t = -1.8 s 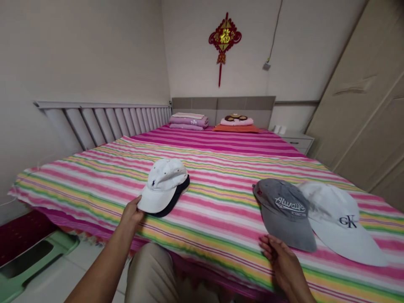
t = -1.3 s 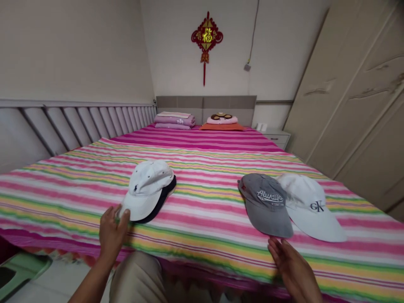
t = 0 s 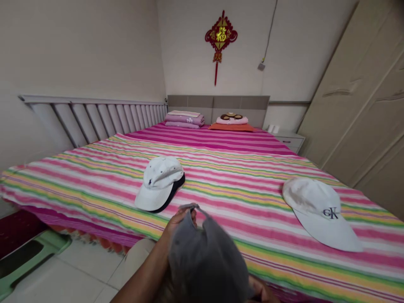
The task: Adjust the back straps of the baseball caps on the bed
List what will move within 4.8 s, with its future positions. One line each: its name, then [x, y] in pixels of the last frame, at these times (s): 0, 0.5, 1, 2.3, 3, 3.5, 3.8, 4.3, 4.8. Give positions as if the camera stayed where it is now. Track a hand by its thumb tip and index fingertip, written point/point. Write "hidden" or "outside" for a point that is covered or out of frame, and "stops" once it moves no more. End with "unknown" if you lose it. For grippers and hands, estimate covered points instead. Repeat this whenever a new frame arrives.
gray Always baseball cap: hidden [208, 283] [215, 290] [214, 291] [218, 296] [213, 299] stops

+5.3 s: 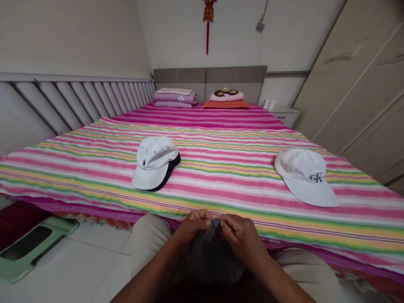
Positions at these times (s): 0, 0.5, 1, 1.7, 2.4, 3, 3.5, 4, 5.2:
gray Always baseball cap: [214, 253] [216, 254] [217, 254] [219, 249] [216, 244] [220, 234] [210, 218] [215, 209] [213, 219]
left hand: [213, 222]/[211, 225] [214, 222]/[212, 224] [213, 226]/[210, 223] [202, 207]/[201, 208] [205, 208]/[207, 205] [199, 220]/[206, 217] [187, 211]/[190, 206] [191, 196]/[194, 190] [182, 189]/[197, 186]
right hand: [220, 221]/[213, 224] [223, 216]/[219, 221] [219, 226]/[222, 231] [235, 213]/[233, 219] [227, 226]/[226, 223] [233, 211]/[227, 202] [247, 187]/[233, 187] [252, 180]/[237, 179] [245, 190]/[235, 193]

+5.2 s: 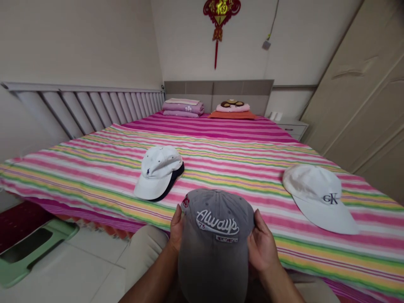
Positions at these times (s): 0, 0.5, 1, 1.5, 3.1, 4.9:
gray Always baseball cap: [216, 239] [214, 244] [226, 236] [221, 191] [156, 170] [154, 170]
left hand: [184, 202]/[201, 201] [184, 204]/[187, 196] [187, 217]/[203, 219] [191, 200]/[193, 190] [135, 191]/[133, 188] [171, 232]/[180, 220]
right hand: [252, 209]/[241, 212] [245, 214]/[239, 215] [255, 207]/[249, 205] [269, 218]/[271, 215] [270, 222]/[269, 219] [332, 223]/[341, 222]

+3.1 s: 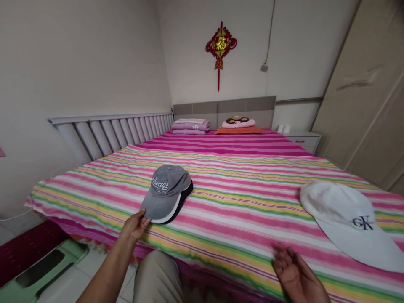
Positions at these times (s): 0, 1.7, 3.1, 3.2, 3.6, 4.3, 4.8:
white CK baseball cap: [347, 221] [348, 219] [254, 287] [240, 295] outside outside outside
left hand: [146, 212]/[144, 208] [181, 259]/[191, 245] [215, 234]/[219, 228] [216, 241]/[222, 235] [220, 260]/[227, 248] [233, 258]/[235, 253] [235, 267]/[234, 253]
right hand: [293, 251]/[291, 247] [373, 256]/[385, 255] unknown

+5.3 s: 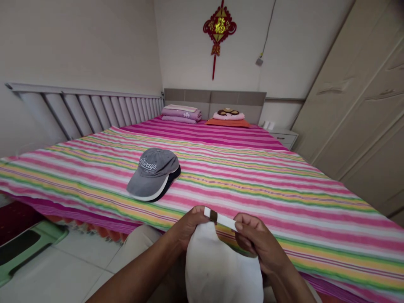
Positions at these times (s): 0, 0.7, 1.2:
left hand: [212, 222]/[207, 222] [211, 210]/[208, 213] [205, 213]/[206, 217]
right hand: [234, 221]/[239, 232] [236, 230]/[236, 231] [232, 231]/[229, 229]

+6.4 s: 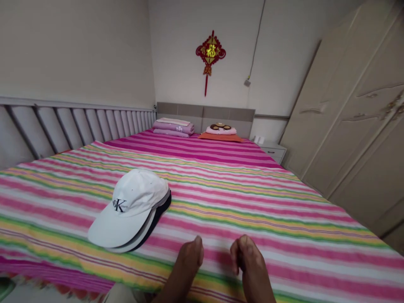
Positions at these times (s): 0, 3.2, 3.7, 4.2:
white CK baseball cap: [131, 205] hidden hidden [226, 277]

